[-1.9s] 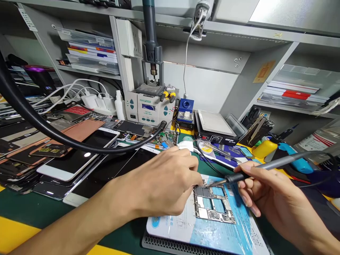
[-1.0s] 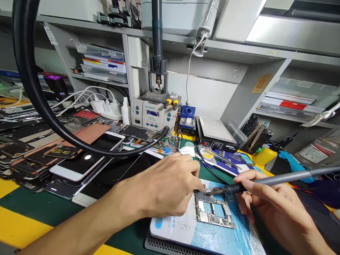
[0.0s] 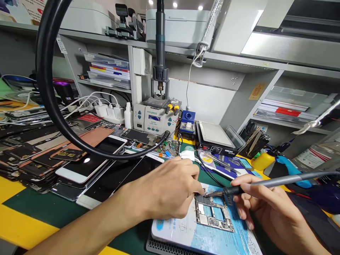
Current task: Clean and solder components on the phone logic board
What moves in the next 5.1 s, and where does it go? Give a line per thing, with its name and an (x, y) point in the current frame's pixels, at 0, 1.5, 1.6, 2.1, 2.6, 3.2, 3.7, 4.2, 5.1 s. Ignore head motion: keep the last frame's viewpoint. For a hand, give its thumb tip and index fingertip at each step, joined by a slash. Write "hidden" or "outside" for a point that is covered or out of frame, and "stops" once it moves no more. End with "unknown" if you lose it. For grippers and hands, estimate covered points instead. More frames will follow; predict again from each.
grey soldering iron: (261, 184) (261, 186) (262, 185) (265, 186) (264, 185) (263, 187) (269, 186) (268, 186) (267, 184)
left hand: (191, 191)/(201, 199) (192, 190)/(198, 199) (192, 190)/(198, 199) (192, 190)/(198, 196) (192, 191)/(195, 196) (194, 190)/(196, 195) (182, 166)/(189, 169) (191, 167)/(192, 173) (189, 155)/(192, 162)
right hand: (242, 182)/(232, 185) (241, 178)/(232, 187) (243, 179)/(232, 186) (243, 177)/(232, 186) (235, 179)/(228, 186) (236, 179)/(228, 186) (241, 185)/(233, 187) (239, 184)/(234, 188) (240, 182)/(236, 187)

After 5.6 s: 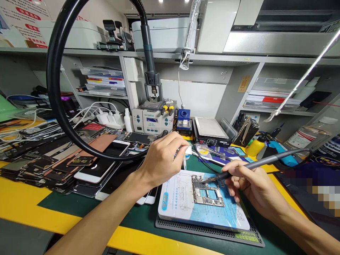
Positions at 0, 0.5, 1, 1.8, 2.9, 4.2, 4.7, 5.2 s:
grey soldering iron: (248, 166) (248, 165) (253, 166) (249, 182) (248, 190) (251, 194) (252, 195) (269, 185)
left hand: (184, 145)/(188, 150) (186, 148)/(190, 153) (191, 157)/(193, 162) (206, 171)/(207, 179) (209, 164)/(202, 174) unknown
right hand: (227, 167)/(225, 172) (227, 165)/(225, 171) (235, 157)/(224, 154) (217, 173)/(216, 165) (215, 175)/(216, 172) (219, 178)/(216, 169) (217, 179)/(215, 168) (230, 162)/(228, 155)

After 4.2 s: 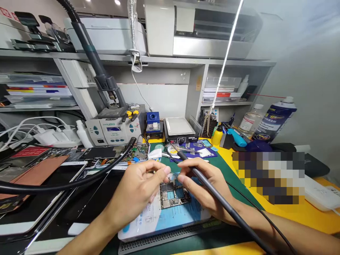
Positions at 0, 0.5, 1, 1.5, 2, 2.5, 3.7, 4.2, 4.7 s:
grey soldering iron: (207, 184) (207, 185) (220, 171) (227, 145) (206, 148) (205, 155) stops
right hand: (181, 176)/(178, 168) (178, 178)/(176, 167) (189, 158)/(188, 152) (202, 137)/(205, 142) (191, 149)/(196, 162) (194, 159)/(198, 168) (193, 163)/(197, 172) stops

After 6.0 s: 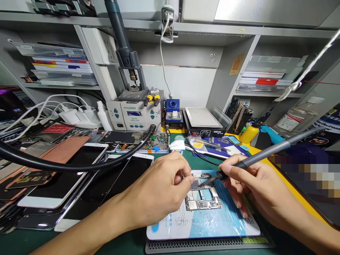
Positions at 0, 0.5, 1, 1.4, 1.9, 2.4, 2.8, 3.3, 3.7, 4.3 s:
grey soldering iron: (245, 163) (245, 164) (244, 165) (244, 165) (246, 165) (246, 167) (246, 167) (247, 168) stops
left hand: (192, 176)/(189, 185) (189, 180)/(187, 189) (188, 180)/(188, 189) (189, 180)/(188, 190) (182, 184)/(181, 190) stops
right hand: (221, 164)/(226, 176) (216, 170)/(223, 177) (217, 168)/(223, 177) (216, 174)/(223, 178) (215, 174)/(223, 178) (212, 171)/(218, 179) (211, 170)/(219, 180) (213, 170)/(221, 180) (213, 171)/(219, 180) (214, 171)/(221, 182)

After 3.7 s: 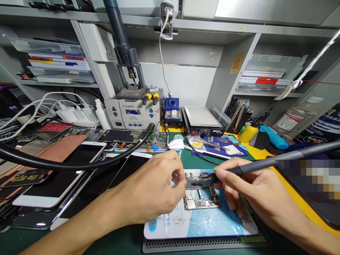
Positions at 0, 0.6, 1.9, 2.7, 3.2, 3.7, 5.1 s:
right hand: (212, 170)/(217, 180) (213, 170)/(219, 182) (212, 172)/(216, 182) (216, 168)/(221, 182) (216, 167)/(223, 181) (216, 169)/(223, 181) (218, 167)/(225, 179)

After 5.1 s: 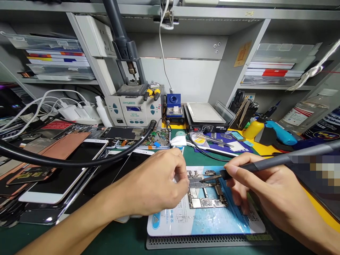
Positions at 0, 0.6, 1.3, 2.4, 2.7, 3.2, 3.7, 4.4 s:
grey soldering iron: (255, 166) (255, 165) (256, 164) (251, 172) (252, 172) (253, 175) (254, 178) (257, 179)
left hand: (183, 179)/(180, 186) (187, 179)/(188, 185) (186, 181)/(187, 190) stops
right hand: (222, 164)/(230, 176) (224, 163)/(230, 175) (228, 161)/(230, 172) (218, 171)/(224, 183) (220, 169)/(226, 183) (221, 169)/(226, 186) (224, 171)/(230, 188) (225, 173)/(230, 186)

